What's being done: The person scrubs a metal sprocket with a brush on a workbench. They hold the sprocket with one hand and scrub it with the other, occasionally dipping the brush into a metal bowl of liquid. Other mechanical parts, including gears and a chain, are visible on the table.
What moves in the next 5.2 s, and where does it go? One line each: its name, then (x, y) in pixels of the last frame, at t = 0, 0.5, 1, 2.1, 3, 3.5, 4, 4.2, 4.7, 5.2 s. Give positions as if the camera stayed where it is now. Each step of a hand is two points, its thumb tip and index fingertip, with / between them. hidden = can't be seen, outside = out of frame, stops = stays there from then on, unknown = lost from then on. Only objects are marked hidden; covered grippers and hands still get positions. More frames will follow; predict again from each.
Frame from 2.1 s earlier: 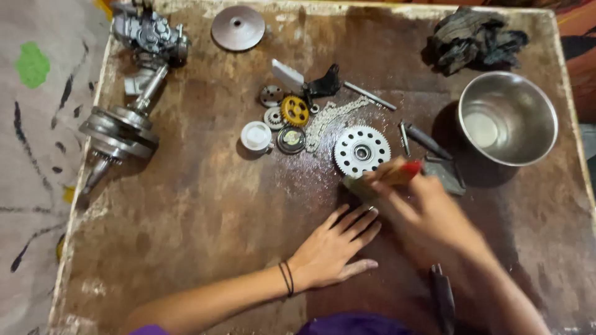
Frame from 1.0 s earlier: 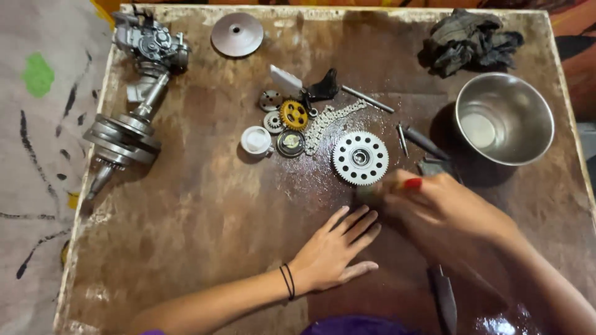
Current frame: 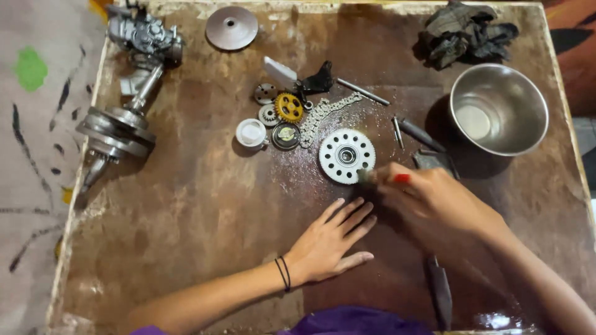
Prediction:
yellow paintbrush with red tip: (385, 178) (383, 163) (404, 147) (409, 119) (396, 122) (429, 94) (416, 104) (386, 130) (421, 76) (399, 73)
right hand: (389, 189)/(385, 178) (389, 174)/(385, 161) (399, 150)/(397, 140) (393, 135)/(396, 129) (393, 137)/(392, 123) (425, 92)/(431, 81) (400, 121)/(403, 110) (391, 125)/(393, 113) (421, 64)/(431, 60) (385, 90)/(388, 86)

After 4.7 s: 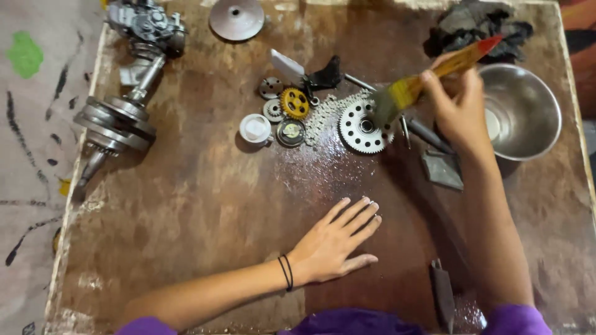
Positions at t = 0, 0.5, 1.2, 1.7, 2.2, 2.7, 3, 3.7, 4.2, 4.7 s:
yellow paintbrush with red tip: (428, 78) (405, 74) (406, 86) (414, 82) (417, 87) (418, 88) (421, 93) (411, 104) (390, 113) (389, 97)
right hand: (429, 66)/(439, 62) (391, 92)/(393, 87) (419, 70)/(424, 69) (419, 74)/(421, 73) (414, 86)/(416, 85) (407, 95)/(408, 97) (421, 94)/(423, 93) (401, 113)/(404, 103) (389, 104)/(389, 102) (395, 85)/(401, 79)

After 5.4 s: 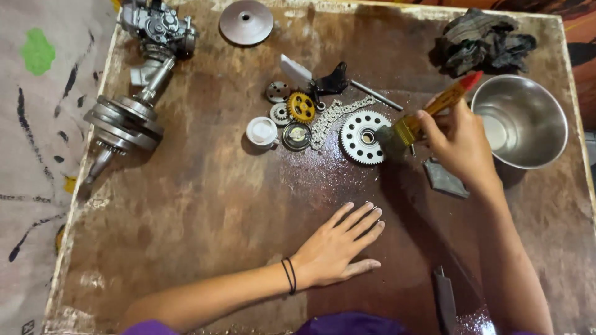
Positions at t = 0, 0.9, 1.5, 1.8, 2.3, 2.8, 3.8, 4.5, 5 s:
yellow paintbrush with red tip: (428, 112) (412, 142) (407, 163) (418, 133) (426, 114) (422, 117) (418, 118) (370, 123) (397, 98)
right hand: (419, 123)/(429, 117) (411, 150)/(411, 137) (393, 180)/(391, 169) (411, 138)/(419, 125) (419, 121)/(426, 110) (409, 136)/(414, 124) (420, 117)/(426, 103) (370, 131)/(374, 120) (386, 118)/(387, 109)

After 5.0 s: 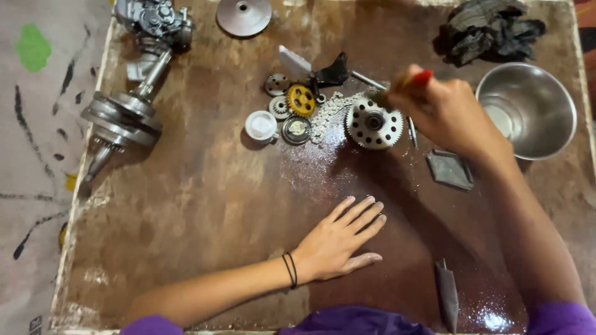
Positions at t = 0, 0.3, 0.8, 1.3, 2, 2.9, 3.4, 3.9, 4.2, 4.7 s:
large silver sprocket with holes: (374, 122) (374, 122) (374, 122) (374, 122) (348, 158) (355, 149) (361, 152) stops
yellow paintbrush with red tip: (401, 87) (398, 119) (385, 96) (393, 119) (389, 168) (425, 121) (399, 166) (429, 149) (431, 141) (421, 142)
left hand: (379, 260)/(381, 218) (379, 257)/(381, 216) (379, 258)/(380, 217) (380, 256)/(382, 214) (383, 258)/(382, 215) (336, 181)/(333, 110) (335, 182)/(336, 125) (340, 180)/(342, 153) (342, 184)/(347, 154) (340, 178)/(344, 149)
right hand: (389, 108)/(391, 99) (381, 146)/(373, 131) (390, 102)/(393, 92) (378, 145)/(372, 131) (386, 177)/(378, 156) (414, 141)/(414, 131) (397, 175)/(395, 166) (429, 143)/(430, 133) (429, 137)/(432, 129) (409, 165)/(407, 152)

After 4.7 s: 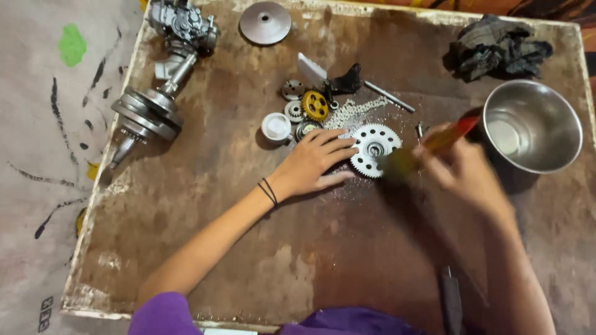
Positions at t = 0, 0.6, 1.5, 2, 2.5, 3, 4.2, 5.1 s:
large silver sprocket with holes: (374, 150) (375, 147) (382, 131) (395, 115) (383, 109) (385, 118) (377, 123) (386, 116)
yellow paintbrush with red tip: (429, 145) (422, 156) (421, 142) (454, 127) (444, 136) (435, 142) (442, 123) (445, 110)
left hand: (350, 176)/(355, 149) (355, 167)/(360, 145) (371, 137)/(384, 105) (376, 140)/(391, 110) (384, 90)/(393, 68) (405, 80)/(403, 73) (366, 136)/(399, 84) (368, 140)/(397, 93)
right hand: (417, 167)/(416, 155) (426, 156)/(430, 148) (419, 147)/(420, 138) (443, 130)/(450, 123) (437, 141)/(445, 131) (427, 148)/(433, 136) (435, 123)/(442, 114) (446, 111)/(453, 100)

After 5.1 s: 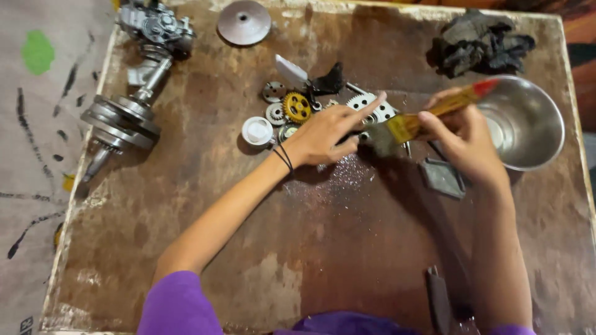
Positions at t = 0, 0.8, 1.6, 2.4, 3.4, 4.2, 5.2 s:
large silver sprocket with holes: (370, 121) (370, 116) (373, 117) (368, 125) (368, 125) (375, 99) (361, 122)
yellow paintbrush with red tip: (428, 114) (530, 112) (589, 94) (379, 95) (409, 120) (421, 102) (415, 101)
left hand: (354, 146)/(380, 98) (365, 123)/(381, 92) (370, 152)/(386, 114) (346, 193)/(346, 174) (349, 195)/(347, 177) (351, 192)/(350, 170) (366, 96)/(373, 86)
right hand: (429, 115)/(436, 103) (516, 119)/(531, 119) (580, 109)/(590, 93) (369, 103)/(373, 94) (399, 130)/(389, 123) (406, 116)/(400, 108) (405, 115)/(400, 104)

